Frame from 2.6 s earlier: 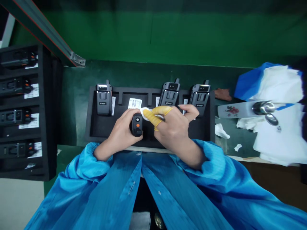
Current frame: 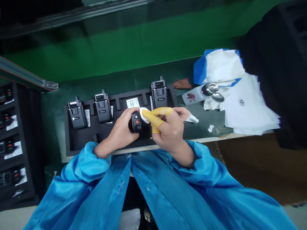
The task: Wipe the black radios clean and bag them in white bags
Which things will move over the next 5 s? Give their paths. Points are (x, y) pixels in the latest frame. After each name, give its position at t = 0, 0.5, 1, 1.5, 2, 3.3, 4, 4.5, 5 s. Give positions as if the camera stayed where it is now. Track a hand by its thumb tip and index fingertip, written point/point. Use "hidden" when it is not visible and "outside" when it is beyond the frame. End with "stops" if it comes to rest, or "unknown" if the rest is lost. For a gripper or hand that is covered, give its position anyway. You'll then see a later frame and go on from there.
black radio: (138, 121) (135, 124) (133, 125) (134, 125) (133, 127) (127, 102) stops
black radio: (159, 95) (159, 95) (159, 95) (159, 95) (159, 95) (155, 95) (151, 122) stops
small white wiping cloth: (144, 114) (145, 112) (142, 115) (138, 117) (133, 121) (165, 124) (152, 114) (165, 112) (162, 112)
left hand: (134, 131)/(141, 112) (132, 132)/(138, 115) (131, 131)/(137, 115) (133, 132)/(138, 114) (135, 133)/(140, 116) (163, 103)/(155, 79) (148, 129)/(155, 112) stops
right hand: (155, 120)/(141, 115) (156, 117)/(144, 117) (153, 118)/(141, 116) (147, 121)/(141, 126) (143, 124)/(130, 128) (167, 126)/(164, 122) (166, 120)/(151, 116) (174, 117)/(158, 113) (172, 116)/(159, 113)

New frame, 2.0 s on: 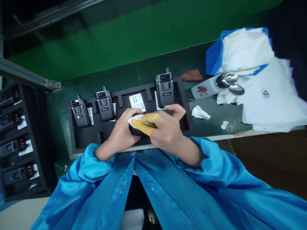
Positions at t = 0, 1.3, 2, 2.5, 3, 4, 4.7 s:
black radio: (136, 125) (129, 100) stops
black radio: (165, 89) (160, 90) (155, 119) (154, 120) (155, 120) (151, 105) (157, 99)
small white wiping cloth: (135, 120) (171, 122) (156, 112) (170, 109) (167, 110) (214, 87) (172, 83)
left hand: (138, 132)/(143, 114) (169, 98)/(159, 72) (152, 127)/(160, 109) (150, 127)/(160, 110) (150, 127)/(161, 111) (157, 113)/(153, 87) (159, 128)/(163, 115)
right hand: (146, 123)/(133, 128) (173, 124)/(169, 119) (171, 118)/(155, 115) (180, 115)/(163, 111) (178, 113)/(164, 111) (222, 98)/(208, 91) (183, 84)/(172, 84)

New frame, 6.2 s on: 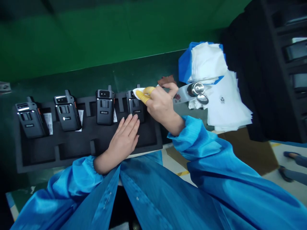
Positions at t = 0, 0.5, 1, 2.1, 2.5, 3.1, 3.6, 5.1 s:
small white wiping cloth: (137, 93) (139, 90) (132, 111) (198, 86) (104, 91) (106, 97) (103, 94) (122, 99)
left hand: (135, 133)/(140, 121) (135, 133)/(140, 120) (138, 138)/(140, 126) (115, 134)/(111, 119) (116, 137)/(116, 124) stops
right hand: (145, 95)/(142, 100) (145, 94)/(141, 99) (139, 116)/(138, 119) (198, 81)/(195, 89) (114, 93)/(108, 96) (116, 99)/(112, 101) (108, 98)/(109, 103) (128, 106)/(126, 107)

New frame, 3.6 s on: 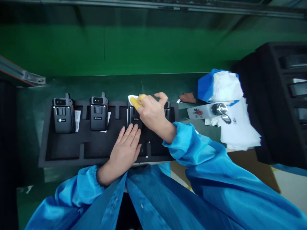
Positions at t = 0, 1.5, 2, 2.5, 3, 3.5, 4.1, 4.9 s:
small white wiping cloth: (132, 100) (148, 107) (137, 118) (154, 111) (95, 100) (100, 105) (103, 101) (102, 98)
left hand: (139, 142)/(140, 130) (139, 144)/(141, 131) (137, 144)/(139, 132) (117, 140)/(118, 126) (109, 140)/(107, 126) stops
right hand: (138, 104)/(135, 109) (155, 114)/(150, 115) (142, 122)/(140, 123) (162, 118)/(154, 115) (102, 100)/(103, 104) (109, 106)/(104, 107) (107, 105)/(108, 108) (107, 98)/(108, 102)

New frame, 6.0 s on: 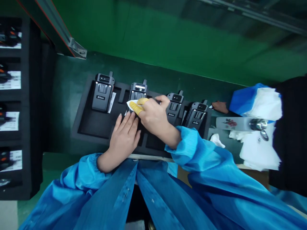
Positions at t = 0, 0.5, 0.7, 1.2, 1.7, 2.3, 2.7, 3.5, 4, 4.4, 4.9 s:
small white wiping cloth: (131, 105) (132, 104) (142, 106) (148, 84) (101, 81) (108, 68) (112, 66) (100, 99) (219, 93) (254, 150) (231, 138)
left hand: (138, 129)/(138, 119) (138, 130)/(139, 119) (139, 130)/(139, 119) (127, 148)/(123, 145) (108, 123)/(105, 108) (107, 123)/(105, 108) (108, 122)/(105, 110) (105, 122)/(104, 112) (104, 122)/(104, 108) unknown
right hand: (140, 108)/(136, 110) (140, 109)/(136, 112) (149, 109)/(144, 110) (156, 86)/(148, 85) (107, 81)/(108, 88) (107, 66)/(111, 77) (113, 63)/(116, 74) (105, 104)/(108, 109) (231, 104)/(217, 93) (260, 157)/(248, 148) (239, 148)/(228, 140)

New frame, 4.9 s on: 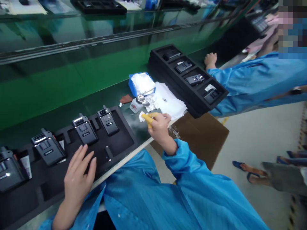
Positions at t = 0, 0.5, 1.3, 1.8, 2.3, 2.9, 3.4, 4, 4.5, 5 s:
small white wiping cloth: (142, 117) (138, 98) (103, 113) (115, 123) (119, 116) (82, 123) (84, 120) (96, 132) (53, 131) (66, 126)
left hand: (93, 159)/(95, 148) (120, 144)/(118, 136) (117, 144)/(118, 135) (117, 145)/(119, 136) (116, 146)/(117, 138) (96, 153)/(97, 145) (97, 153)/(98, 145) (97, 154)/(98, 145) (68, 167)/(69, 158) (67, 169)/(67, 160)
right hand: (150, 120)/(143, 119) (144, 101)/(137, 102) (109, 113)/(110, 118) (120, 122)/(120, 126) (126, 118)/(123, 120) (86, 121)/(90, 125) (89, 120)/(89, 121) (100, 132)/(101, 135) (58, 130)/(61, 132) (70, 125)/(72, 127)

